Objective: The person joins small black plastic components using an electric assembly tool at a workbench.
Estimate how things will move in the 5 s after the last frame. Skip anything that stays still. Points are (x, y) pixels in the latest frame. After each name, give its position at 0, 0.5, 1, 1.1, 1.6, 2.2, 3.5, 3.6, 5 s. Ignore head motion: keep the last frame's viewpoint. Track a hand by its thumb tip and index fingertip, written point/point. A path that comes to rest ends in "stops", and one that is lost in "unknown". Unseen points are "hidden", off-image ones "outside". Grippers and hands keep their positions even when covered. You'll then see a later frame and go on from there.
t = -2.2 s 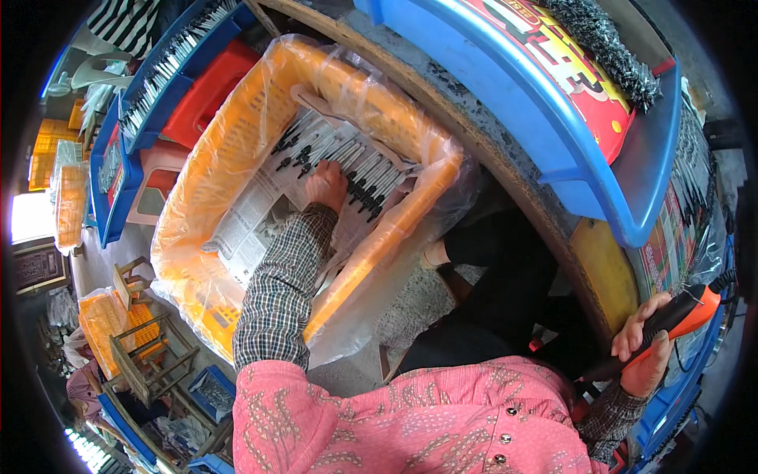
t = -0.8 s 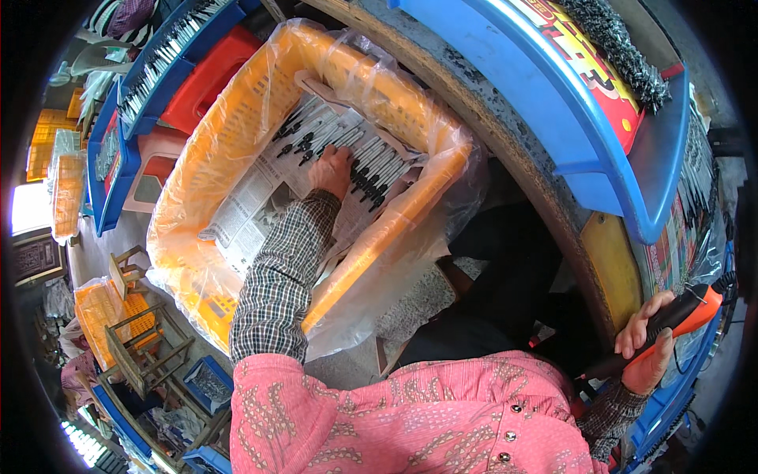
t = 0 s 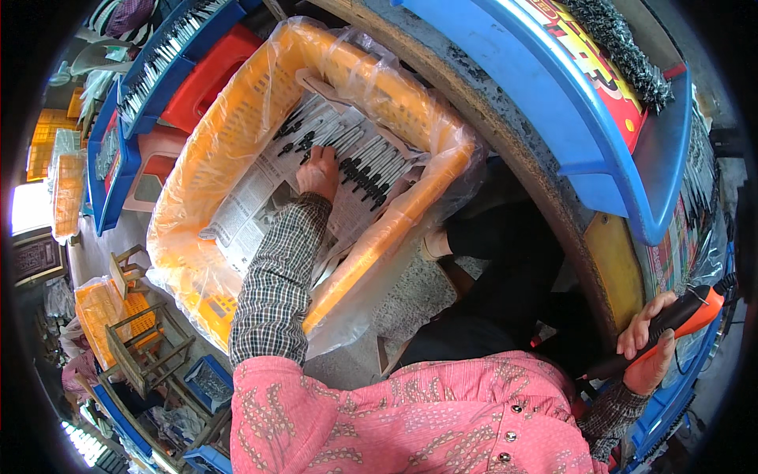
white pen with black grip: (332, 142) (346, 137) (350, 145) (351, 144) (353, 146) (353, 146) (353, 146) (353, 146) hidden
left hand: (332, 160)/(331, 154) (343, 146)/(342, 146) (349, 149)/(347, 146) (349, 148)/(347, 144) (326, 159)/(324, 152) (337, 172)/(336, 164) (326, 161)/(321, 151) (327, 161)/(322, 151) (328, 148)/(327, 142)

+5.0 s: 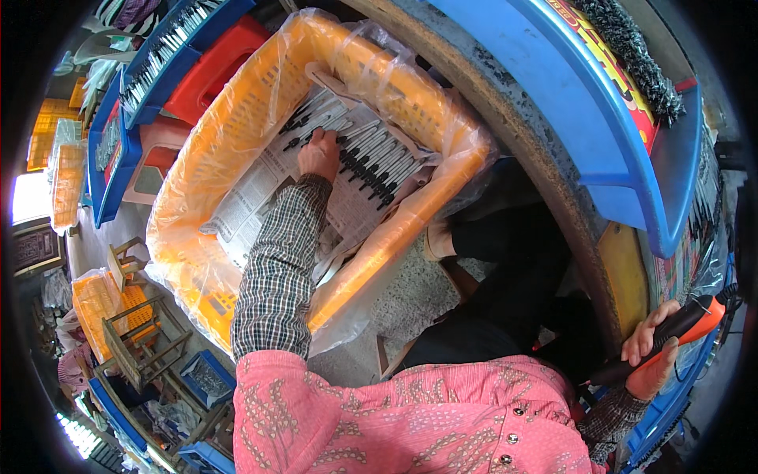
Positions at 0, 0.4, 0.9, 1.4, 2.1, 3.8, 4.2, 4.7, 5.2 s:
white pen with black grip: hidden hidden (333, 133) (333, 133) (333, 133) (340, 138) stops
left hand: (334, 144)/(333, 138) (339, 145)/(336, 138) (320, 141)/(319, 134) (321, 148)/(315, 140) (306, 133)/(305, 127) (328, 150)/(328, 143) (328, 150)/(325, 142) (334, 146)/(333, 136) (313, 141)/(314, 129)

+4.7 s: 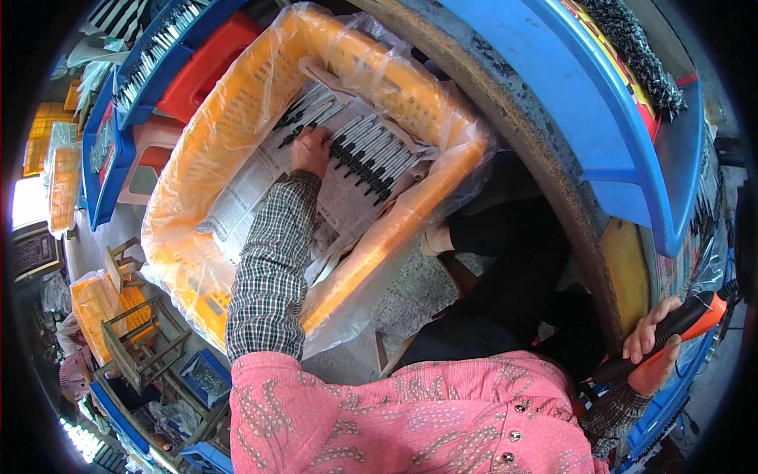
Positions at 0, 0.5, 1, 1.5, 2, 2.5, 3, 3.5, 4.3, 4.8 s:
white pen with black grip: (326, 117) (325, 117) (325, 121) (333, 119) (339, 121) (341, 125) (341, 125) (341, 125) hidden hidden
white pen with black grip: hidden hidden hidden hidden hidden (316, 113) (316, 113) (315, 113) (327, 120) (331, 124)
left hand: (329, 142)/(327, 132) (307, 137)/(308, 126) (309, 138)/(309, 127) (328, 132)/(327, 124) (333, 131)/(331, 126) (306, 123)/(304, 115) (302, 126)/(299, 117) (304, 124)/(300, 118) (319, 127)/(317, 121) (318, 129)/(320, 122)

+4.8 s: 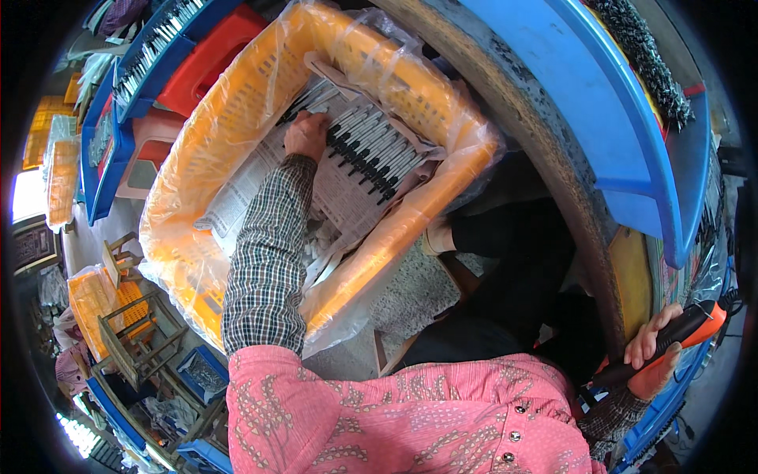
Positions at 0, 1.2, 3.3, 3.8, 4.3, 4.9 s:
white pen with black grip: hidden hidden (315, 98) (323, 108) (324, 111) (327, 113)
left hand: (322, 124)/(324, 117) (322, 113)/(322, 112) (305, 112)/(304, 104) (311, 121)/(312, 117) (311, 118)/(313, 112) (311, 123)/(319, 118)

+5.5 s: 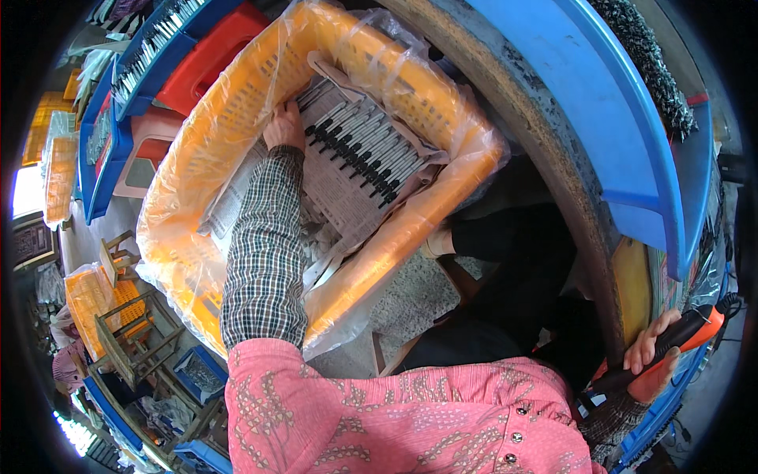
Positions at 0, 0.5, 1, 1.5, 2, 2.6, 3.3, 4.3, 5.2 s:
left hand: (293, 115)/(292, 103) (292, 114)/(290, 108) (321, 107)/(322, 104) (320, 104)/(321, 100) (300, 125)/(299, 119) (300, 124)/(298, 116) (303, 111)/(301, 99) (310, 113)/(309, 105) (301, 120)/(304, 113)

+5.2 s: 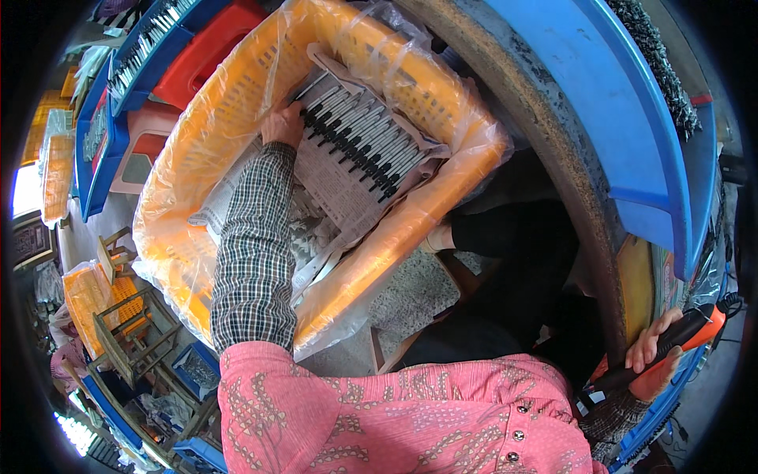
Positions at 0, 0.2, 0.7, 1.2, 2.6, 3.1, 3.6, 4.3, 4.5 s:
white pen with black grip: (310, 87) (310, 87) (308, 87) (317, 91) (323, 97) (323, 96) (320, 97) stops
left hand: (298, 114)/(301, 107) (299, 112)/(306, 104) (294, 101)/(299, 92) (296, 96)/(294, 93) (308, 97)/(306, 97) (303, 99)/(307, 93) (298, 104)/(302, 97) (288, 123)/(290, 104) (282, 132)/(283, 116)

